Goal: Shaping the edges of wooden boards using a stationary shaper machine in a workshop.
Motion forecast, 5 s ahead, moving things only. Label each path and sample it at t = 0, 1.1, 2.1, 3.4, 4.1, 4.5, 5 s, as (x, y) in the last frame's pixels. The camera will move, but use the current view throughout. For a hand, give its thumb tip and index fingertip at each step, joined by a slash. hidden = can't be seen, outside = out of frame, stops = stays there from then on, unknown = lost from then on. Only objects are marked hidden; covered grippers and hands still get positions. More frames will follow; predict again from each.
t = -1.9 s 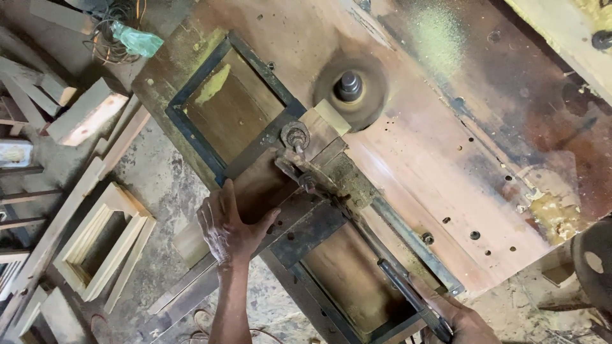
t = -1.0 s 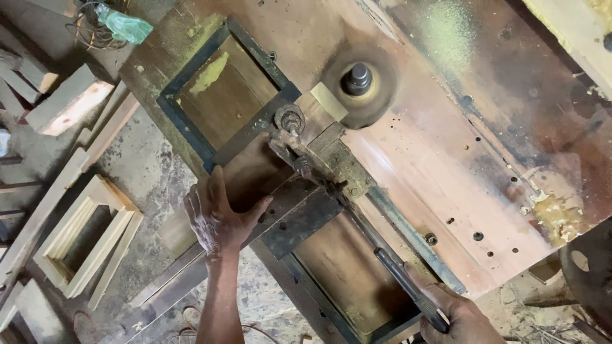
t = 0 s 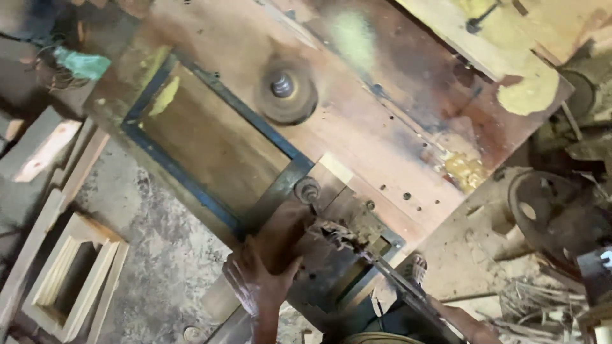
reddish-brown wooden board: (279, 234) (308, 215) (237, 262) outside outside outside outside
metal sliding carriage with lever clamp: (335, 250) (281, 278) (322, 237) (362, 267) stops
left hand: (299, 255)/(248, 238) (284, 227)/(289, 203) (212, 281)/(203, 269) outside outside outside outside
right hand: (426, 294)/(428, 313) outside/(361, 332) (448, 335)/(423, 301) outside outside outside outside

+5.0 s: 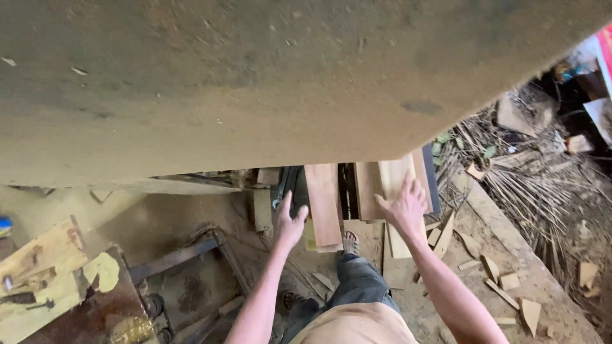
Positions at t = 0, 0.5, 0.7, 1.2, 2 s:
pale yellow wooden board: (399, 196) (398, 231) (380, 269) outside outside
left hand: (306, 206)/(290, 192) (299, 294)/(293, 276) (327, 334)/(321, 286) outside outside
right hand: (375, 197)/(410, 171) (397, 217)/(424, 194) (379, 277)/(386, 239) outside/(296, 342) outside

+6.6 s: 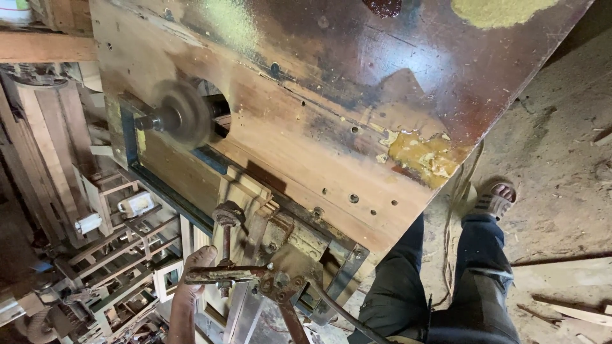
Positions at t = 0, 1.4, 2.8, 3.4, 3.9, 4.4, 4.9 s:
pale yellow wooden board: (228, 244) (228, 242) (232, 258) (234, 264) (208, 261) (197, 252) (194, 244)
metal sliding carriage with lever clamp: (287, 268) hidden (307, 258) (300, 252) (260, 257) (242, 248) (236, 240)
left hand: (216, 249)/(204, 263) (217, 249)/(210, 259) (222, 253)/(214, 270) (252, 276)/(215, 250) (235, 269)/(198, 245) (223, 255)/(185, 234) (218, 247)/(182, 227)

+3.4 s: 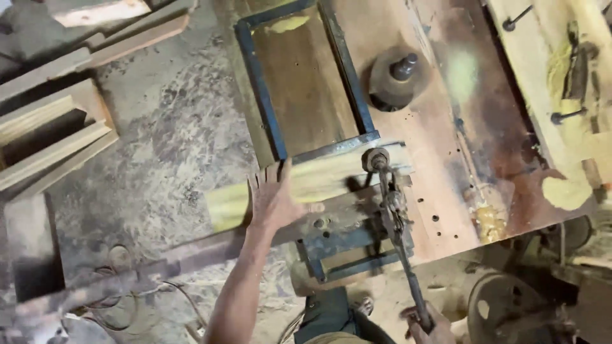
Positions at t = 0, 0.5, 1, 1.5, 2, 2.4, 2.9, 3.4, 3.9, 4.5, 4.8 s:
pale yellow wooden board: (306, 183) (292, 162) (282, 146) (280, 137) (276, 130) (273, 126) (272, 122) (271, 117) (268, 115) (266, 111) (265, 108)
metal sliding carriage with lever clamp: (368, 218) (355, 197) (347, 180) (343, 170) (338, 163) (337, 159) (337, 154) (335, 148) (335, 144) (333, 142) (331, 140)
left hand: (323, 205)/(290, 159) (322, 189)/(289, 142) (315, 170)/(282, 123) (311, 160)/(277, 114) (309, 153)/(274, 107) (307, 149)/(273, 103) (306, 145)/(273, 100) (304, 140)/(270, 95) (303, 135)/(269, 92) (302, 130)/(270, 87) (300, 129)/(269, 87)
right hand: (411, 314)/(410, 315) (398, 288)/(399, 274) (392, 270)/(400, 248) (397, 274)/(399, 243) (380, 250)/(395, 234) (380, 247)/(394, 234) (379, 245)/(394, 226) (377, 240)/(390, 222) (375, 237)/(389, 218) (377, 230)/(390, 214) (379, 228)/(385, 231)

